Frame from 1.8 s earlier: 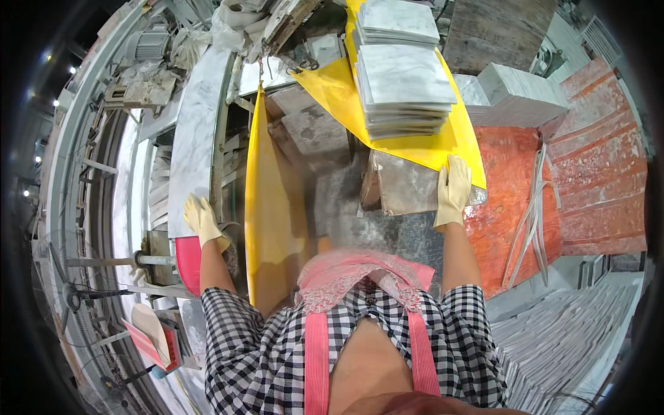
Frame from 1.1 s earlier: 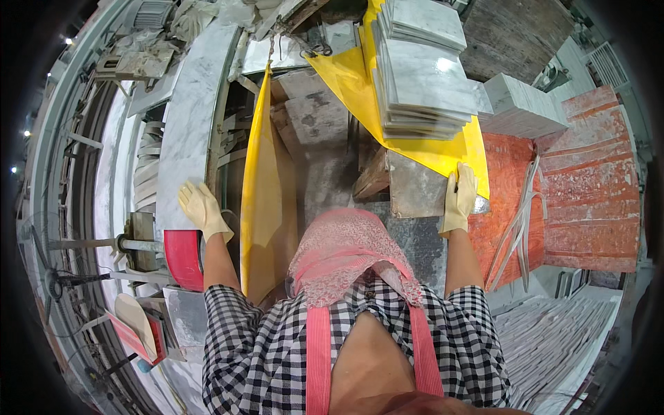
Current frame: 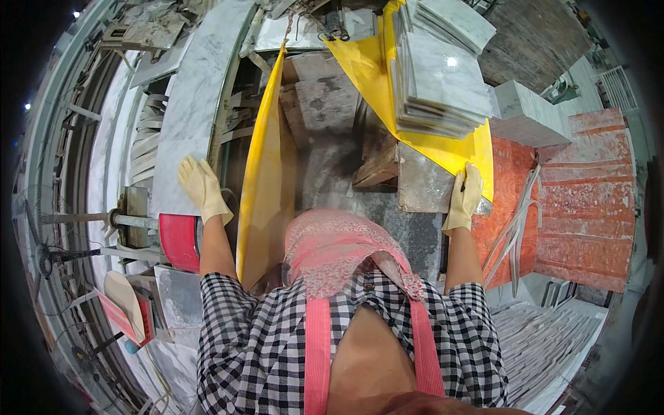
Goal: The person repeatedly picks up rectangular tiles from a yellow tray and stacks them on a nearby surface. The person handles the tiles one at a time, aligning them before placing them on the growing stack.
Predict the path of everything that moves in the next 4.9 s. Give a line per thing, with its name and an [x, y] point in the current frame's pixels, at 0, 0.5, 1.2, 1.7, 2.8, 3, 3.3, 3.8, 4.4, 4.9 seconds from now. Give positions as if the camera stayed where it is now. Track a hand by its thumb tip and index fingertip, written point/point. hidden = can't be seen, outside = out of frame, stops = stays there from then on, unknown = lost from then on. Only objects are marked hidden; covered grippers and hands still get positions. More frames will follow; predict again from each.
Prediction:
square grey-white marble tile: [182, 187] [182, 187] [182, 187] [167, 199] [160, 193] [318, 169] [389, 164] [404, 152] [427, 170] [440, 170]
square grey-white marble tile: [190, 127] [190, 127] [190, 127] [190, 127] [190, 127] [190, 127] [190, 127] [190, 127] [174, 123] [181, 105]
left hand: [202, 160]/[190, 157] [200, 159]/[187, 156] [198, 160]/[185, 157] [159, 193]/[139, 191] [127, 173]/[132, 170] [217, 134]/[227, 134] [352, 135]/[352, 144] [294, 76]/[297, 74] [145, 131]/[149, 138] [157, 104]/[152, 115]
right hand: [461, 175]/[468, 164] [459, 173]/[467, 164] [457, 174]/[466, 164] [453, 176]/[460, 168] [451, 164]/[455, 154] [457, 183]/[441, 173] [434, 187]/[413, 188] [426, 172]/[422, 175] [442, 192]/[440, 191] [463, 191]/[457, 190]

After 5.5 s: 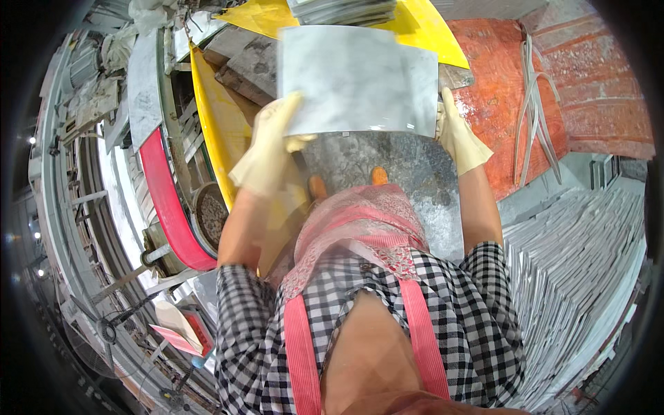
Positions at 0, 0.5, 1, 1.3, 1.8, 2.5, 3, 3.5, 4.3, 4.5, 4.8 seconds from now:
square grey-white marble tile: [342, 81] [382, 98] [398, 91] [407, 93] [399, 89] hidden hidden hidden hidden hidden hidden
square marble tile with dark veins: [145, 116] [145, 116] [145, 116] [142, 109] [136, 123] [344, 77] [349, 84] [350, 86] [352, 90] stops
left hand: [293, 94]/[305, 106] [353, 78]/[331, 98] [147, 123]/[157, 119] [151, 115]/[160, 114] [135, 140]/[142, 149] [309, 96]/[312, 101] [311, 79]/[290, 68] [347, 125]/[355, 89] [313, 93]/[309, 67] [354, 63]/[356, 47] [370, 54]/[366, 47]
right hand: [443, 89]/[419, 101] [432, 95]/[427, 99] [433, 95]/[429, 101] [439, 96]/[436, 107] [433, 92]/[434, 101] [399, 84]/[389, 88] [389, 83]/[390, 93] [392, 86]/[394, 93] [394, 95]/[398, 105] [391, 95]/[396, 106] [381, 93]/[385, 108]

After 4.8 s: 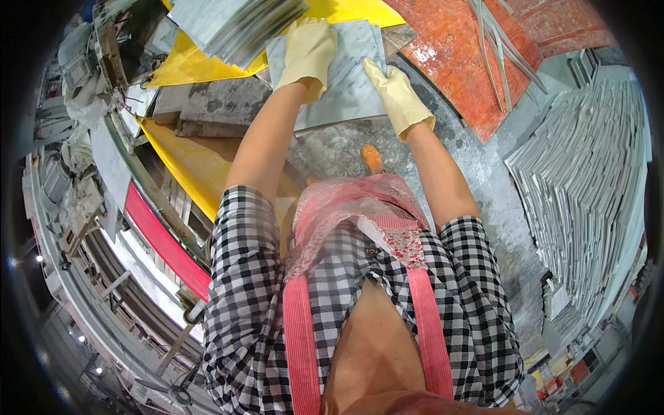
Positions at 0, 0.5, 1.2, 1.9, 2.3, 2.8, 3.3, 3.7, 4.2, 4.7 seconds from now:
square marble tile with dark veins: [334, 75] [331, 75] [334, 79] [355, 76] [362, 54] hidden hidden hidden hidden hidden
square grey-white marble tile: [116, 178] [116, 178] [116, 178] [117, 189] [144, 175] [367, 49] [380, 58] [408, 63] [439, 64] [414, 55]
square grey-white marble tile: hidden hidden hidden hidden [115, 142] [115, 142] [115, 142] [115, 142] [124, 137] [120, 155]
left hand: [334, 31]/[326, 27] [309, 39]/[313, 26] [146, 200]/[143, 189] [117, 190]/[124, 183] [146, 202]/[156, 206] [334, 76]/[337, 79] [363, 76]/[338, 103] [138, 116]/[145, 115] [129, 138]/[137, 133] [122, 154]/[135, 154]
right hand: [366, 64]/[373, 77] [364, 67]/[371, 76] [380, 65]/[379, 74] [391, 64]/[396, 72] [405, 41]/[404, 51] [418, 45]/[399, 46] [412, 55]/[410, 58] [436, 61]/[434, 67] [472, 73]/[466, 68] [443, 50]/[443, 58]

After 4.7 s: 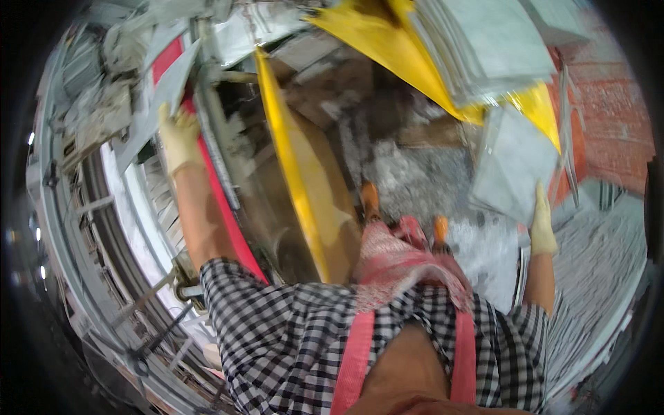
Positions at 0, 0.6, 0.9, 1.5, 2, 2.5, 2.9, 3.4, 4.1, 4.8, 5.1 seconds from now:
square grey-white marble tile: [516, 165] [532, 166] hidden hidden hidden hidden hidden hidden hidden hidden hidden
square grey-white marble tile: [159, 104] [509, 181] [538, 185] [515, 171] [518, 187] [584, 212] [611, 173] [567, 79] [497, 19] [510, 25] [507, 25]
left hand: [163, 104]/[178, 110] [465, 214]/[460, 192] [519, 192]/[511, 192] [469, 162]/[449, 155] [481, 210]/[465, 205] [562, 216]/[549, 205] [596, 158]/[591, 160] [551, 79]/[539, 86] [487, 19]/[475, 36] [500, 19]/[484, 22] [493, 9]/[483, 20]
right hand: [542, 182]/[533, 178] [539, 172]/[516, 167] [552, 186]/[529, 169] [532, 188]/[518, 172] [538, 203]/[522, 189] [594, 233]/[588, 219] [618, 195]/[616, 189] [587, 87]/[579, 81] [518, 17]/[508, 21] [541, 39]/[539, 48] [533, 37]/[522, 54]

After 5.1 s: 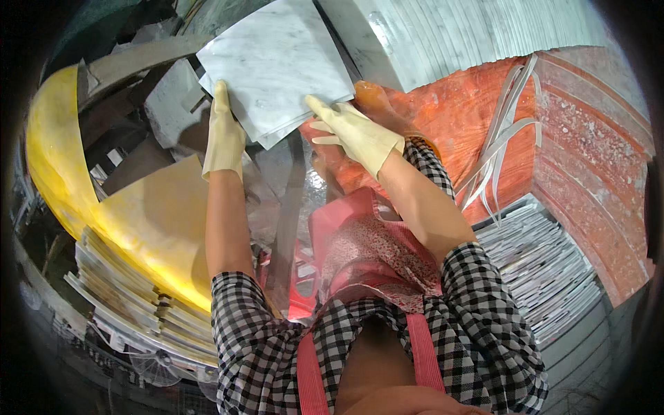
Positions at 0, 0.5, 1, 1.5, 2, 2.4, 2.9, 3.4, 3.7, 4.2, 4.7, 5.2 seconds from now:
square grey-white marble tile: [277, 67] [273, 67] [290, 78] [284, 80] [268, 97] [267, 91] [294, 87] [309, 70] [287, 70] [226, 113] [216, 140] [216, 140]
left hand: [220, 80]/[237, 77] [256, 111]/[227, 121] [294, 16]/[277, 15] [284, 7]/[265, 9] [195, 83]/[198, 72] [237, 33]/[230, 28] [258, 29]/[237, 31] [255, 111]/[254, 100] [254, 76]/[242, 76] [216, 107]/[214, 107] [278, 169]/[285, 161] [260, 122]/[292, 112]
right hand: [306, 102]/[317, 107] [331, 85]/[318, 96] [323, 79]/[316, 76] [318, 85]/[321, 82] [313, 111]/[310, 117] [266, 141]/[262, 125] [283, 116]/[280, 119] [338, 109]/[333, 121] [316, 119]/[314, 126] [262, 154]/[264, 160] [317, 92]/[313, 106] [192, 75]/[187, 49]

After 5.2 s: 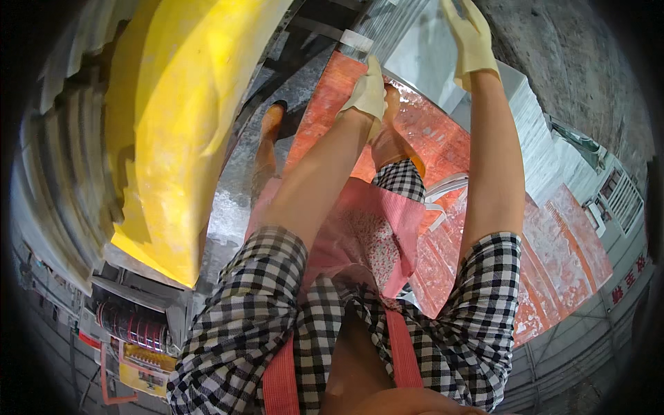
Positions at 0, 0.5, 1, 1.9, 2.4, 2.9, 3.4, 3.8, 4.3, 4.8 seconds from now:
left hand: [374, 60]/[376, 77] [359, 65]/[374, 65] [383, 125]/[392, 117] [438, 217]/[439, 217] [344, 207]/[348, 189] [233, 232]/[246, 197] [163, 192]/[171, 179] [199, 199]/[196, 189] [170, 188]/[177, 175] [195, 182]/[198, 174]
right hand: outside outside [493, 135]/[493, 124] [448, 195]/[440, 197] [326, 252]/[326, 253] [378, 200]/[374, 199] [374, 209]/[371, 207] [376, 215]/[373, 213] [382, 211]/[378, 207] [394, 194]/[392, 191]

